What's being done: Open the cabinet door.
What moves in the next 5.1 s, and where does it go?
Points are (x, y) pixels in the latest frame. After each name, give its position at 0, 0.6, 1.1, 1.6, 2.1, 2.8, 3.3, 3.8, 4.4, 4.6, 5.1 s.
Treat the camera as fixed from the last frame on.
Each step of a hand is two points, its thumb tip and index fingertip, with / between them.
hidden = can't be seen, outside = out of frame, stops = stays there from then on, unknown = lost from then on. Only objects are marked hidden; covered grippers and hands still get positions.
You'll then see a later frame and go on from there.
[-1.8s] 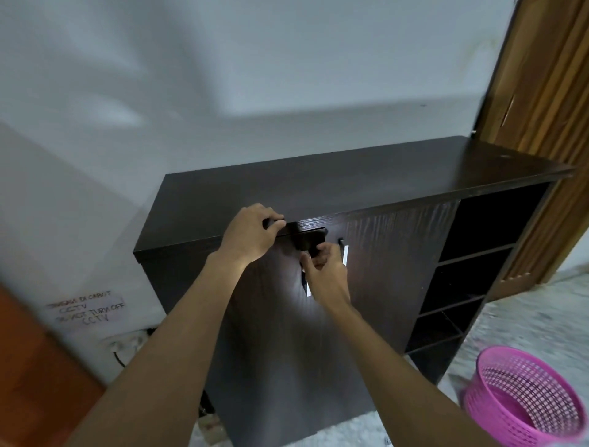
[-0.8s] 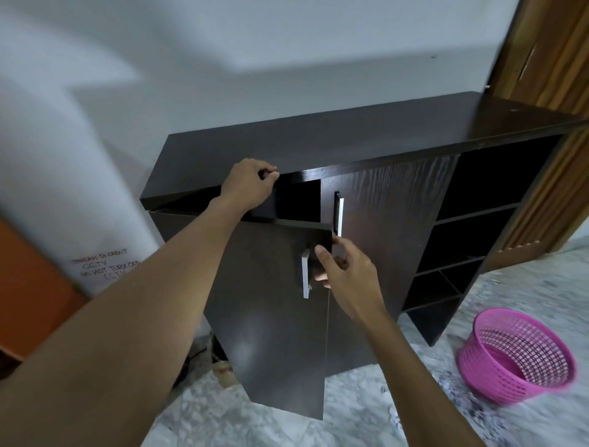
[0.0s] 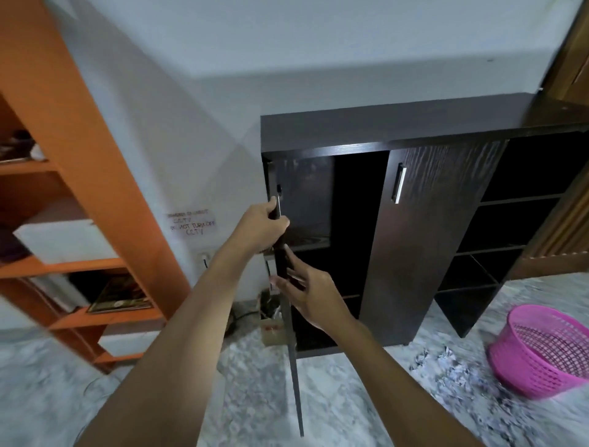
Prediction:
dark left-hinged cabinet door: (287, 309) (270, 312) (259, 207) stops
dark right-hinged cabinet door: (419, 249) (419, 249) (419, 249) (412, 252) (416, 249) (420, 277) (472, 294) (495, 297) (489, 295) (452, 322) (452, 322)
left hand: (286, 215)/(275, 193) (261, 218)/(259, 204) (358, 163)/(354, 152) (389, 140)/(391, 138) (388, 140)/(390, 139) (458, 172)/(466, 166) (554, 190)/(567, 183) outside outside outside outside
right hand: (272, 276)/(284, 243) (254, 280)/(262, 248) (406, 202)/(403, 198) (404, 175)/(404, 172) (405, 173)/(404, 175) (420, 193)/(443, 182) (551, 227)/(567, 218) outside outside outside outside

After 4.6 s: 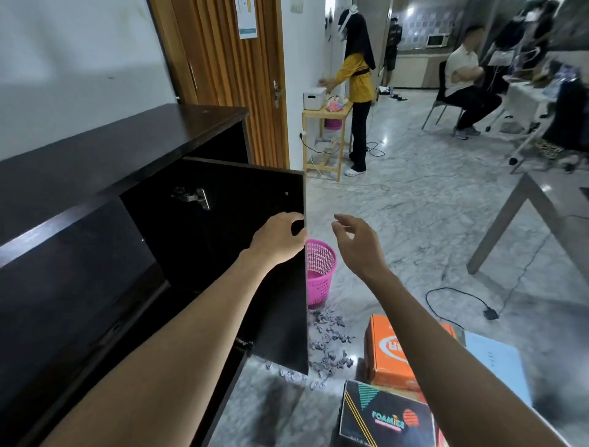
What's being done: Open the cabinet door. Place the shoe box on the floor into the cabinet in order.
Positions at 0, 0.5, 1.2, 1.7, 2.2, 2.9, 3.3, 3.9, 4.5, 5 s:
black Foamies shoe box: (387, 419) (387, 419) (387, 419) (386, 432) (384, 445) (325, 427) (262, 418) outside outside outside
left hand: (308, 225)/(304, 213) (385, 333)/(384, 331) (375, 422)/(361, 401) (361, 428)/(345, 404) outside/(343, 416) (301, 437)/(282, 413) (245, 436)/(215, 431) outside outside outside
right hand: (336, 222)/(335, 216) (433, 347)/(429, 337) (416, 435)/(424, 428) (410, 442)/(422, 433) outside (350, 443)/(369, 417) (284, 408)/(296, 378) (226, 426)/(231, 398) (203, 433)/(213, 403) (192, 435)/(195, 415)

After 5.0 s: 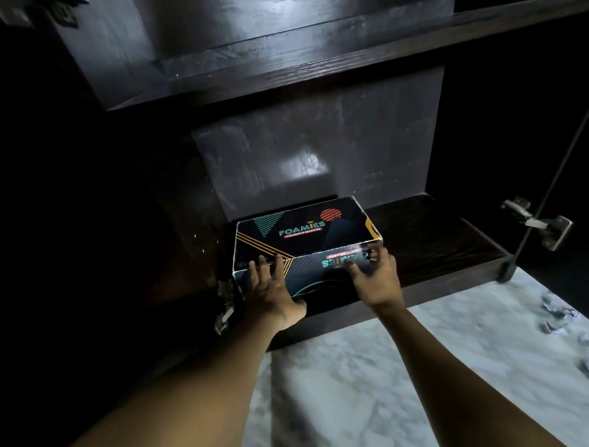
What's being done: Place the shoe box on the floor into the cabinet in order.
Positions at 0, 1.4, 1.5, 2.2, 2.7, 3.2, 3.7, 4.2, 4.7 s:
tan shoe box with diamond logo: hidden hidden hidden hidden hidden hidden hidden (549, 257) (335, 217)
left hand: (304, 297)/(276, 250) (479, 238)/(470, 217) (581, 260)/(578, 245) unknown
right hand: (345, 264)/(366, 247) outside outside unknown

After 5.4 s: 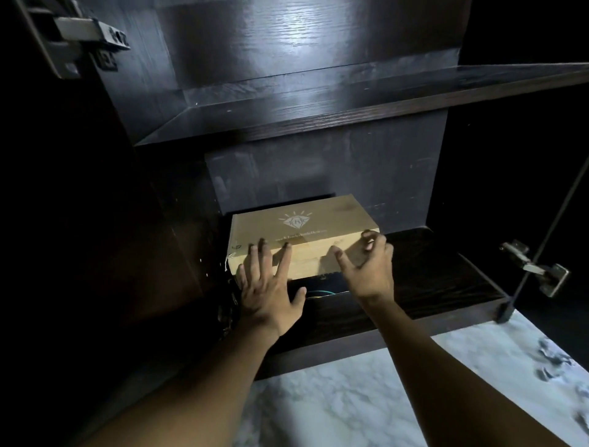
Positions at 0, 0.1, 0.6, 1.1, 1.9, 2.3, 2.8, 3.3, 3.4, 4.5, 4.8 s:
tan shoe box with diamond logo: (299, 237) (299, 231) (286, 215) (188, 294) stops
dark Onitsuka Tiger shoe box: outside outside outside outside outside outside outside outside outside (579, 335) (411, 225)
left hand: (304, 283)/(286, 240) (298, 280)/(284, 235) (274, 269)/(272, 223) (319, 239)/(311, 212) unknown
right hand: (333, 248)/(362, 235) (327, 247)/(350, 230) (315, 249)/(329, 225) (366, 224)/(376, 215) unknown

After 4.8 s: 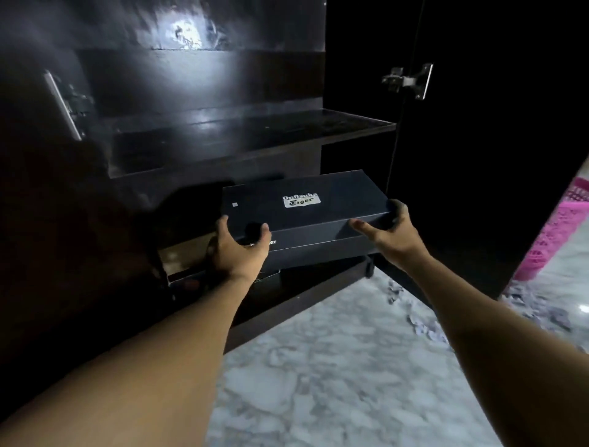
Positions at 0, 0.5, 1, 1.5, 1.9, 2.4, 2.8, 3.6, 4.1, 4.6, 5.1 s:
dark Onitsuka Tiger shoe box: (304, 217) (230, 211) (214, 204) (204, 200) (207, 205) stops
red GoWalk 4 shoe box: hidden hidden hidden hidden hidden hidden hidden hidden hidden outside (478, 332)
left hand: (264, 223)/(226, 215) (196, 219)/(161, 216) (215, 234)/(194, 197) (203, 223)/(184, 192) (278, 204)/(272, 195) (502, 281)/(496, 269) outside unknown
right hand: (351, 222)/(383, 201) (269, 208)/(295, 190) (252, 206)/(268, 196) (252, 201)/(258, 189) (306, 195)/(310, 192) (564, 298)/(564, 288) outside unknown

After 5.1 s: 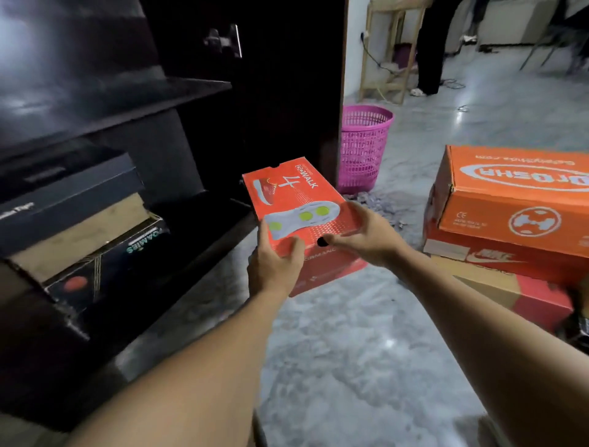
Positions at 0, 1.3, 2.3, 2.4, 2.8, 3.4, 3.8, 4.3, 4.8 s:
red GoWalk 4 shoe box: (302, 217) (227, 200) (212, 193) (212, 191) (203, 193) stops
white Skechers shoe box: outside outside outside outside outside outside outside (574, 417) (475, 392)
left hand: (295, 235)/(267, 213) (244, 212)/(226, 201) (217, 206)/(207, 204) (220, 202)/(207, 198) (240, 179)/(236, 177) (397, 204)/(395, 203) (535, 330)/(525, 324) (555, 422)/(547, 402) (497, 425)/(477, 383)
right hand: (325, 241)/(336, 211) (253, 205)/(258, 191) (234, 197)/(238, 195) (237, 194)/(241, 191) (257, 172)/(264, 169) (400, 213)/(403, 208) (563, 357)/(573, 350) outside outside

